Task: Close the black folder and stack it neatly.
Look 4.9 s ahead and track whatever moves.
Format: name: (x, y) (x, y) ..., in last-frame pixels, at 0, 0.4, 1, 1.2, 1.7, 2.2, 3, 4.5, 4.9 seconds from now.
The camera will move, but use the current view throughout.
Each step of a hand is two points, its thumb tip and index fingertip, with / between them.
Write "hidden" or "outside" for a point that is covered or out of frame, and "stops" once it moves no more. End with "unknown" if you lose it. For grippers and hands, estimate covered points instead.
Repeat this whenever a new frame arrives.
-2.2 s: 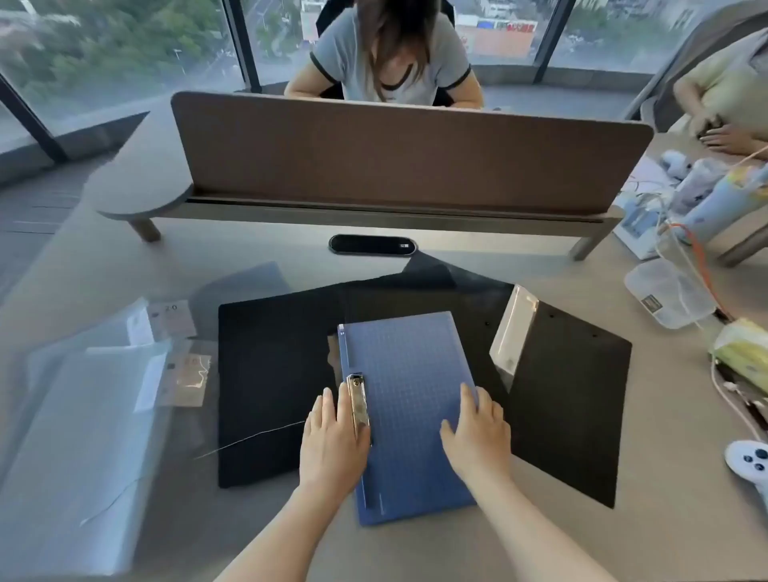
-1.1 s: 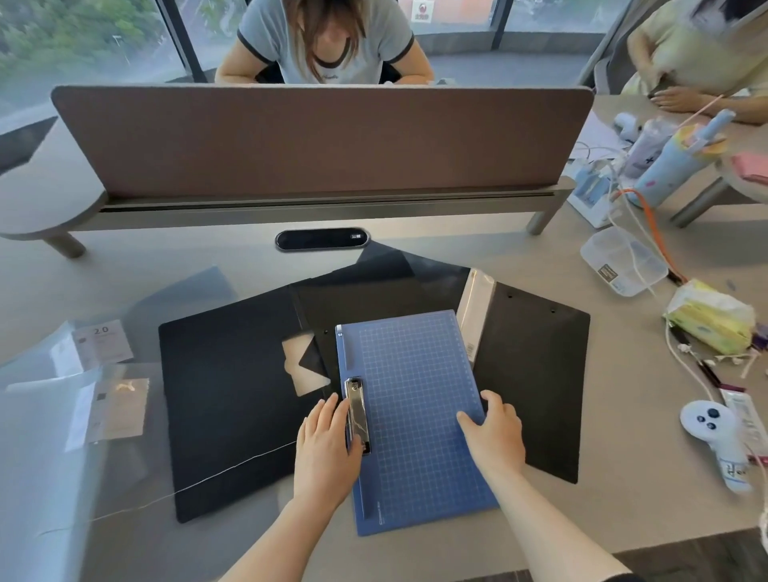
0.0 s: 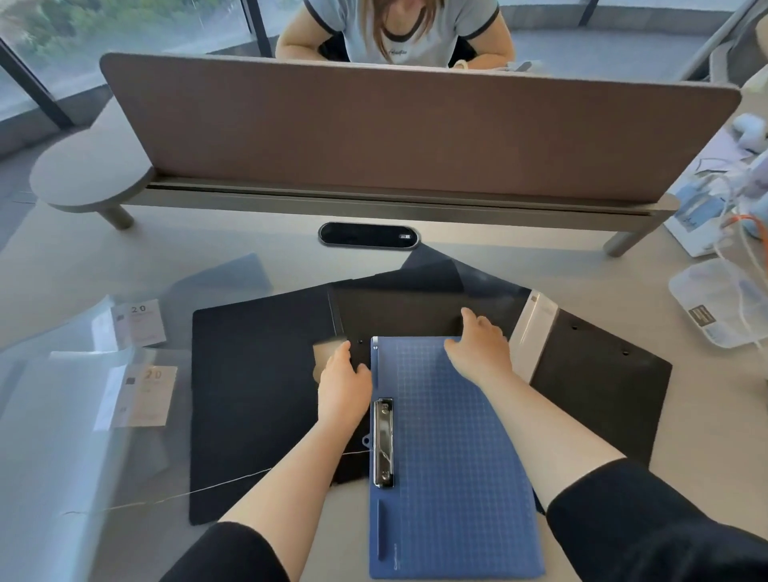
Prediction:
plain black folder: (314, 378) (336, 362) (344, 335) (334, 318) (289, 279) (321, 322) (362, 355) (443, 497) (437, 490)
left hand: (360, 365)/(345, 339) (355, 356)/(339, 339) (342, 338)/(326, 319) (326, 327)/(311, 308) (266, 292)/(232, 267) (237, 300)/(209, 289) (269, 327)/(282, 301) (368, 469)/(347, 460) (356, 461)/(340, 455)
right hand: (447, 336)/(465, 307) (447, 328)/(464, 302) (450, 307)/(456, 275) (439, 294)/(442, 260) (405, 250)/(427, 217) (437, 255)/(428, 248) (490, 263)/(485, 255) (501, 424)/(498, 416) (496, 426)/(502, 410)

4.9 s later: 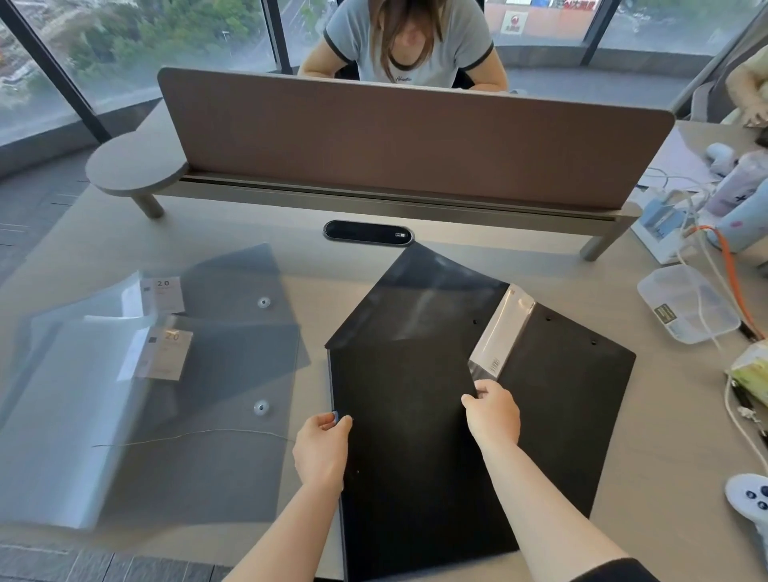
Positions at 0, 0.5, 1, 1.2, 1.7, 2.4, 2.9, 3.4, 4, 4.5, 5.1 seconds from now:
plain black folder: (414, 446) (361, 421) (362, 399) (362, 399) (362, 399) (362, 399) (362, 399) (362, 399) (362, 399) hidden hidden
black folder with white spine label: (498, 366) (498, 366) (498, 366) (498, 366) (491, 361) (507, 357) (564, 338) (568, 313) (433, 337) (366, 398) (359, 426)
left hand: (343, 416)/(330, 413) (312, 392)/(291, 378) (406, 355)/(394, 331) (464, 356)/(448, 325) (494, 358)/(474, 318) (508, 358)/(488, 311) (566, 342)/(537, 283) (552, 307)/(550, 305) (373, 286)/(383, 281) (298, 353)/(300, 336) (300, 381)/(298, 371)
right hand: (470, 395)/(477, 384) (430, 390)/(435, 373) (471, 336)/(475, 322) (509, 321)/(512, 305) (511, 300)/(518, 282) (547, 275)/(545, 279) (612, 246)/(609, 253) (607, 183)/(611, 197) (496, 279)/(524, 242) (434, 372)/(439, 351) (420, 400)/(425, 378)

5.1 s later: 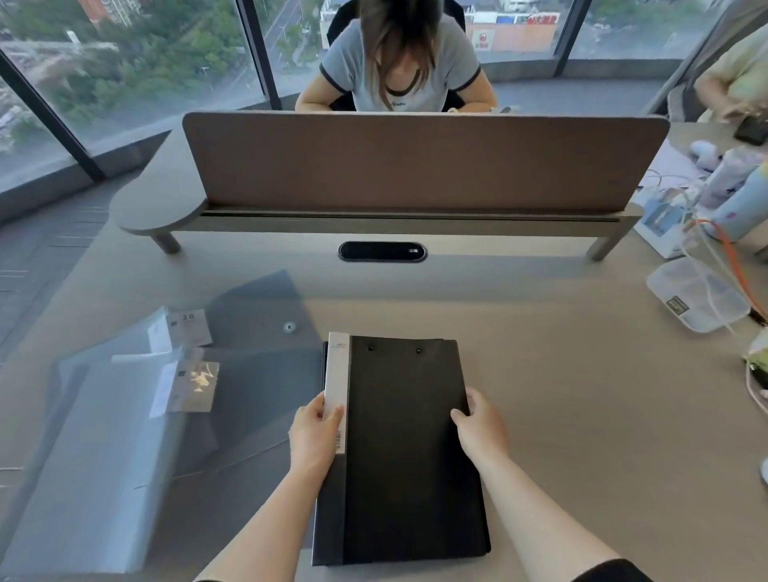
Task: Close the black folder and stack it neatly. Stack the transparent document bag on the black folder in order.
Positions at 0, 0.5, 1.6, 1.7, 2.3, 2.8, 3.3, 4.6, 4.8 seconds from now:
black folder with white spine label: (400, 442) (401, 442) (396, 407) stops
translucent document bag: (162, 456) (162, 456) (162, 456) (162, 456) (182, 450) (142, 444) (80, 428) (188, 436) (191, 447)
left hand: (339, 402)/(333, 392) (334, 404)/(318, 394) (191, 414)/(164, 399) (181, 411)/(149, 395) (181, 416)/(146, 396) (152, 407)/(114, 389) (72, 396)/(59, 394) (87, 415)/(92, 411) (101, 429)/(103, 431)
right hand: (456, 411)/(457, 389) (451, 407)/(462, 387) (240, 388)/(235, 354) (223, 389)/(224, 353) (185, 367)/(198, 340) (129, 355)/(132, 339) (37, 338)/(22, 314) (236, 398)/(233, 399) (238, 409)/(245, 413)

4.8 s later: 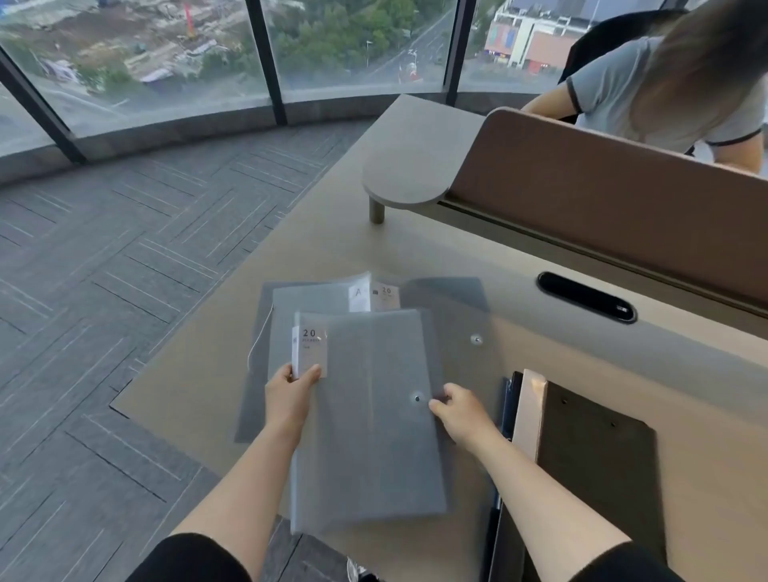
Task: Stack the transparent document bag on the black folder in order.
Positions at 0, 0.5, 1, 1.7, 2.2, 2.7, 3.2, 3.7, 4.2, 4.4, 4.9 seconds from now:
translucent document bag: (368, 418) (371, 425) (373, 421) (374, 423) (373, 424) (374, 424) (372, 426) (375, 431) (428, 401) (495, 430) (578, 505)
left hand: (318, 371)/(318, 374) (346, 404)/(328, 369) (401, 419)/(400, 380) (403, 419)/(402, 382) (403, 420)/(399, 380) (402, 421)/(401, 381) (355, 400)/(330, 364) (322, 392)/(311, 401) (361, 352)/(352, 358) (428, 369)/(422, 372) (525, 436)/(513, 433)
right hand: (431, 406)/(440, 414) (429, 403)/(440, 412) (461, 423)/(461, 427) (411, 385)/(412, 394) (432, 412)/(434, 424) (413, 382)/(414, 388) (443, 394)/(441, 391) (430, 408)/(444, 403) (500, 376)/(500, 388) (578, 412)/(570, 419) (663, 511)/(653, 512)

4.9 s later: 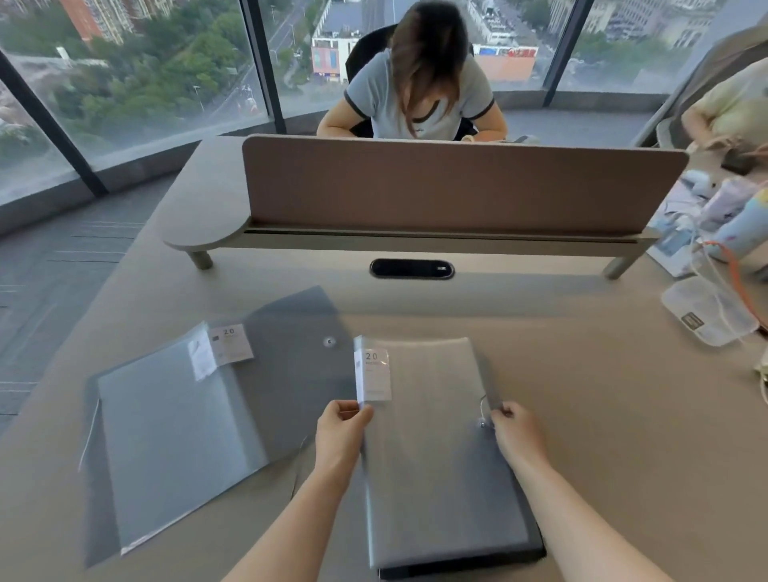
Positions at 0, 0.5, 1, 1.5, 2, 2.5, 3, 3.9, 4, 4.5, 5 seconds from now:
translucent document bag: (438, 446) (444, 460) (451, 457) (473, 451) (470, 417) stops
translucent document bag: (234, 402) (234, 402) (234, 402) (234, 402) (234, 402) (234, 402) (242, 405) (235, 403) (234, 401) (221, 324) (222, 320)
left hand: (371, 411)/(364, 413) (385, 426)/(372, 431) (389, 426)/(396, 445) (412, 415)/(420, 430) (334, 406)/(333, 406) (263, 418)/(227, 402) (258, 422)/(214, 404) (244, 421)/(205, 413) (239, 419)/(202, 414) (146, 372)/(133, 374) (133, 389)/(124, 374)
right hand: (497, 418)/(489, 423) (497, 431)/(503, 437) (511, 439)/(507, 442) (529, 433)/(528, 439) (401, 374)/(394, 358) (340, 389)/(352, 367) (355, 371)/(365, 364) (343, 350)/(334, 352) (343, 344)/(329, 343) (312, 307)/(299, 300) (311, 310)/(297, 304)

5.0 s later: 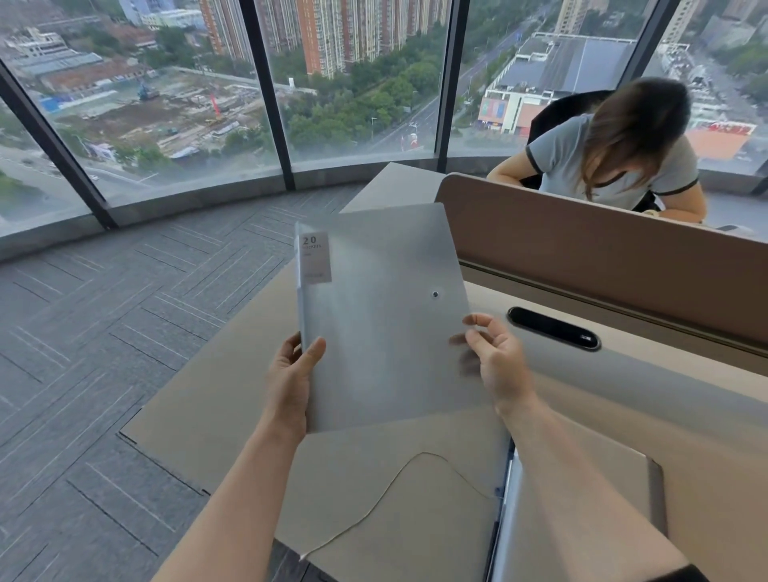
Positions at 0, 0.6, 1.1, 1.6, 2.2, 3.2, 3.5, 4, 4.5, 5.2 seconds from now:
translucent document bag: (384, 314) (387, 361) (380, 392) (374, 415) (371, 416) (372, 416) (369, 415) (371, 416) stops
left hand: (325, 343)/(320, 330) (331, 372)/(330, 363) (331, 401)/(329, 393) (329, 426)/(324, 420) (374, 433)/(368, 395) (385, 438)/(381, 397) (385, 436)/(380, 397) (386, 437)/(382, 397) (374, 429)/(366, 392) (332, 404)/(319, 416)
right hand: (470, 332)/(462, 323) (457, 378)/(445, 366) (439, 400)/(429, 396) (426, 424)/(434, 428) (430, 423)/(445, 428) (398, 398)/(402, 397) (413, 413)/(414, 421) (425, 386)/(427, 396) (430, 388)/(435, 388) (433, 429)/(430, 427)

